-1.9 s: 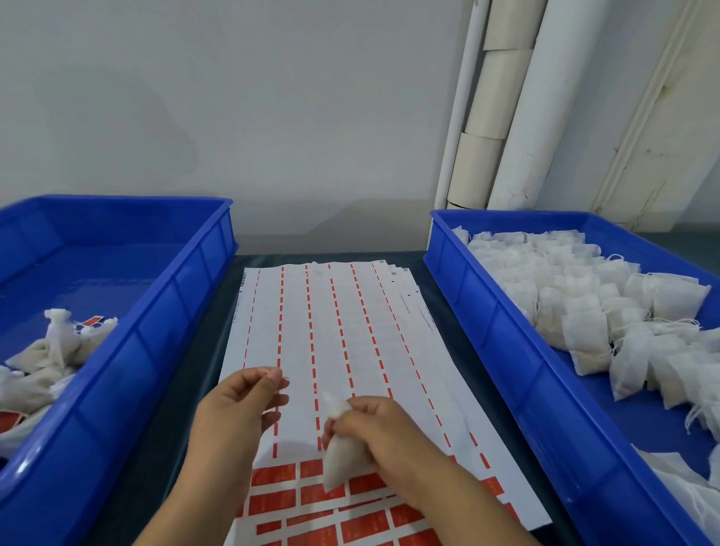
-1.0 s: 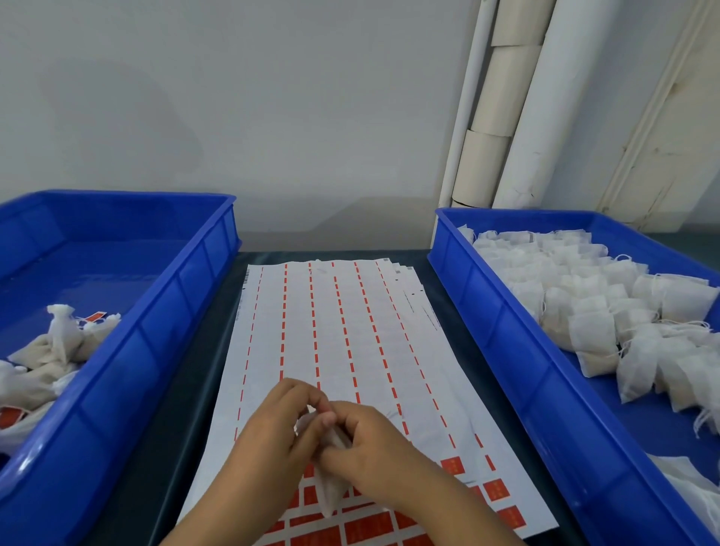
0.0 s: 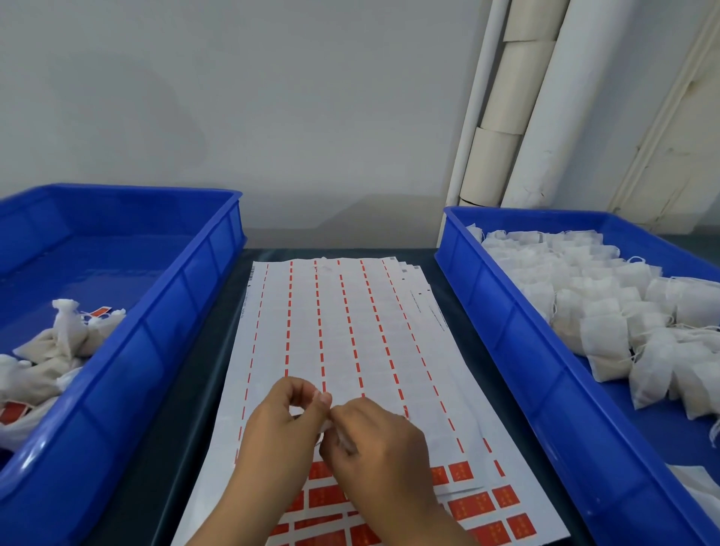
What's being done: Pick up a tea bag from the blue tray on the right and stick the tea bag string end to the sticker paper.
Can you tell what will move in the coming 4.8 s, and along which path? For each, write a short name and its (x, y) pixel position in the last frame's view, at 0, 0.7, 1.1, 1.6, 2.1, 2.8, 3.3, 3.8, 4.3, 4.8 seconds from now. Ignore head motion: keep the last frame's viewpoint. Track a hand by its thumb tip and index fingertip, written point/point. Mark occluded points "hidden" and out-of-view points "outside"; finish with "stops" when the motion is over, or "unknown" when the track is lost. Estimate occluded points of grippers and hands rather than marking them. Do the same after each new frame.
white drawstring tea bag: (341, 439) (362, 446) (370, 442) (379, 447) (403, 471) (400, 501) (392, 511) (389, 513) (389, 515) (391, 523)
left hand: (321, 392)/(321, 397) (328, 408)/(345, 403) (356, 412)/(353, 405) (341, 395)/(336, 403) (343, 376)/(345, 367) (345, 474)/(324, 430) (340, 463)/(328, 429) (333, 474)/(331, 456) (348, 487)/(328, 429) (339, 460)/(327, 458)
right hand: (311, 435)/(312, 417) (334, 412)/(321, 424) (343, 402)/(332, 420) (352, 407)/(347, 413) (361, 426)/(341, 414) (361, 419)/(342, 435) (348, 430)/(331, 446) (345, 428)/(328, 444) (348, 427)/(330, 446) (348, 434)/(332, 456)

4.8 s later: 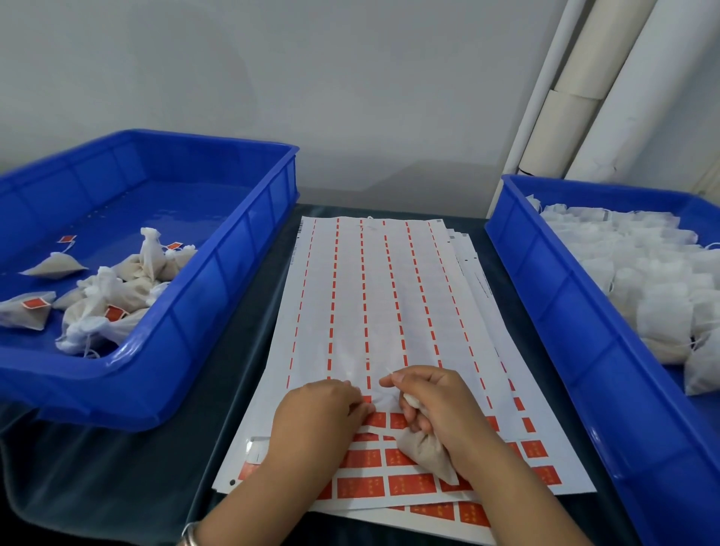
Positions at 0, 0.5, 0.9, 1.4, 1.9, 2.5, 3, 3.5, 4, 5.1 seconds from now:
white drawstring tea bag: (425, 448) (424, 447) (421, 442) (396, 427) (378, 424) (382, 425) (385, 426) (394, 433) (385, 429) (381, 419)
red sticker tag: (364, 401) (339, 384) (320, 372) (349, 335) (365, 333) (367, 331) (380, 333) (377, 347) (373, 343) (389, 336)
left hand: (379, 393)/(367, 392) (375, 387)/(367, 378) (313, 346)/(315, 352) (329, 332)/(345, 331) (351, 333)/(368, 329) (351, 336)/(376, 331) (359, 343)/(381, 333) (368, 347)/(375, 332) (367, 339)/(372, 333) (386, 346)/(384, 337)
right hand: (391, 371)/(376, 385) (387, 367)/(374, 378) (382, 368)/(378, 368) (380, 346)/(373, 354) (368, 336)/(363, 335) (374, 330)/(363, 345) (377, 333)/(367, 355) (371, 339)/(363, 366) (379, 355)/(369, 362) (388, 333)/(390, 332)

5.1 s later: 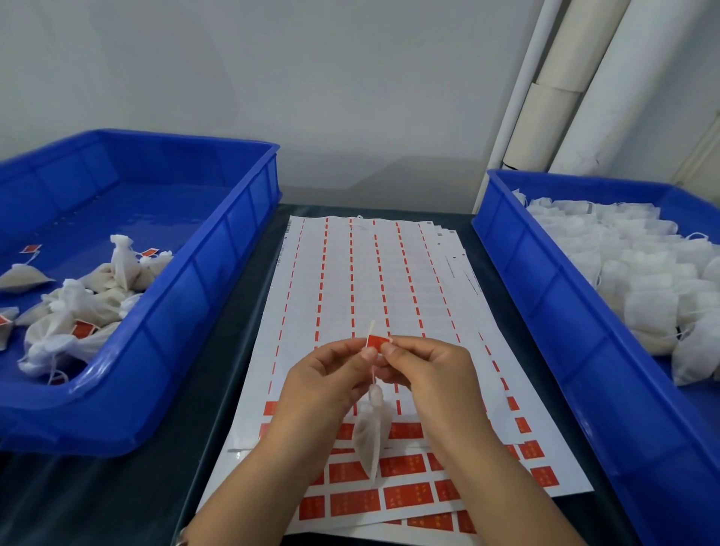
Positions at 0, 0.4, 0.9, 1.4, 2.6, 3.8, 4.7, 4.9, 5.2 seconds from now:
white drawstring tea bag: (372, 432) (336, 344) (117, 248) (134, 288) stops
white drawstring tea bag: hidden hidden hidden hidden outside (424, 368) (408, 380) (424, 386) (419, 391)
red sticker tag: (378, 343) (322, 269) (96, 157) hidden hidden hidden hidden hidden hidden
left hand: (376, 354)/(373, 343) (316, 280)/(327, 280) (92, 155)/(92, 176) (281, 267)/(278, 273) (450, 380)/(441, 368) (406, 343)/(403, 339) (361, 322)/(368, 325) (344, 314)/(351, 314) (325, 305)/(329, 300)
right hand: (378, 340)/(380, 339) (392, 336)/(391, 318) (363, 354)/(354, 346) (402, 346)/(386, 336) (714, 438)/(715, 445) (434, 317)/(430, 320) (390, 348)/(395, 356) (393, 356)/(397, 361) (391, 401)/(401, 399)

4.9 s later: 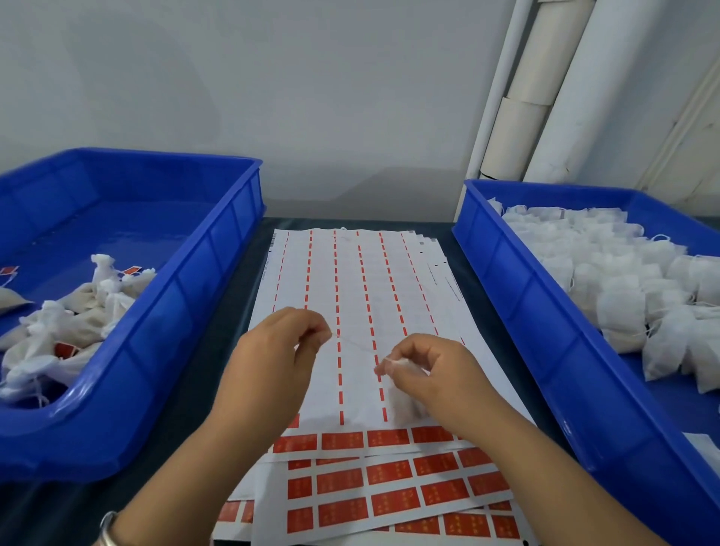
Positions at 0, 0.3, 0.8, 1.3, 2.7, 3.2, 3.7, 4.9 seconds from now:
white drawstring tea bag: (406, 392) (402, 398) (392, 371) (371, 389) (393, 388) (394, 390) (392, 389) (379, 374)
left hand: (327, 325)/(334, 325) (308, 317)/(312, 312) (379, 391)/(381, 391) (364, 344)/(373, 354) (362, 357)/(358, 349) (357, 352)/(353, 324) (375, 350)/(359, 328) (357, 349)/(360, 340)
right hand: (377, 364)/(380, 369) (376, 409)/(386, 406) (370, 362)/(357, 348) (342, 372)/(337, 377) (368, 358)/(369, 380) (363, 350)/(372, 378) (365, 349)/(371, 370) (355, 355)/(347, 354)

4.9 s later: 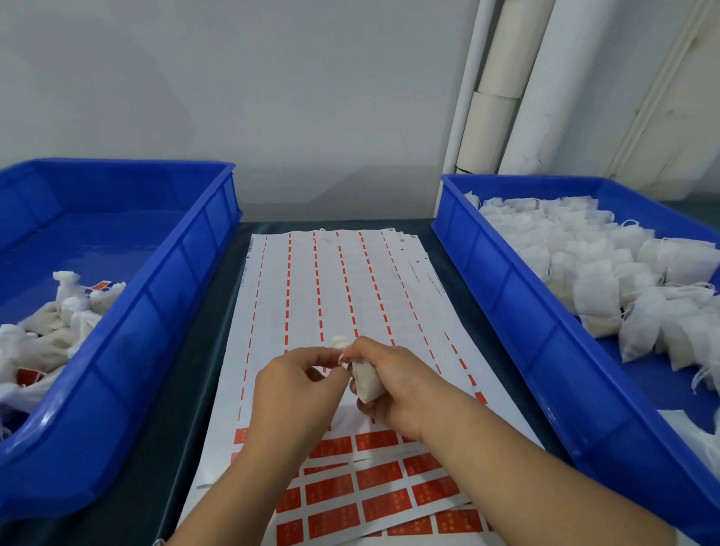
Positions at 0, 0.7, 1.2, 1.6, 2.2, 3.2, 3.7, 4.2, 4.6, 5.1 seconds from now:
white drawstring tea bag: (363, 376) (364, 378) (339, 403) (363, 416) (387, 431) (318, 449) stops
red sticker tag: (243, 436) (243, 436) (243, 436) (243, 436) (243, 436) (243, 436) (243, 436) (243, 436) (243, 436) (222, 424)
left hand: (340, 353)/(342, 343) (319, 367)/(322, 373) (289, 325)/(294, 334) (313, 329)/(326, 348) (344, 435)/(296, 373) (292, 434)/(271, 387) (296, 419)/(292, 395) (288, 415)/(287, 408) (289, 418)/(275, 397) (282, 413)/(281, 401)
right hand: (338, 358)/(330, 358) (333, 361)/(329, 361) (322, 384)/(300, 370) (340, 356)/(332, 361) (357, 372)/(347, 379) (285, 391)/(276, 406) (286, 394)/(275, 410) stops

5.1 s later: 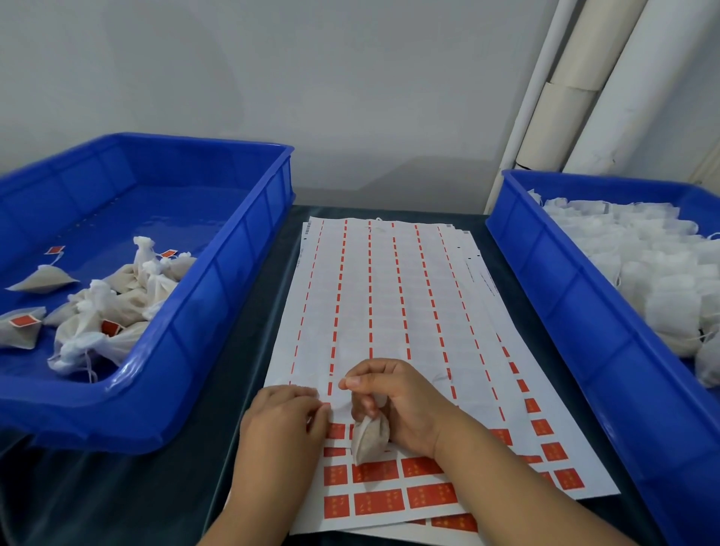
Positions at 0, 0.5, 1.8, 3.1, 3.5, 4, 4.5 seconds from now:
white drawstring tea bag: (370, 433) (368, 432) (357, 387) (358, 383) (364, 381) (358, 380) (362, 393)
red sticker tag: (294, 394) (270, 380) (365, 324) (366, 332) (369, 326) (376, 329) (384, 339)
left hand: (333, 392)/(330, 381) (251, 364)/(256, 371) (343, 316)/(365, 320) (341, 315)/(364, 319) (343, 320)/(364, 323) (346, 315)/(371, 331) (379, 335)/(384, 335)
right hand: (341, 379)/(334, 390) (340, 372)/(331, 379) (370, 307)/(367, 313) (357, 315)/(349, 307) (368, 309)/(366, 309) (371, 305)/(365, 304) (370, 303)/(362, 308)

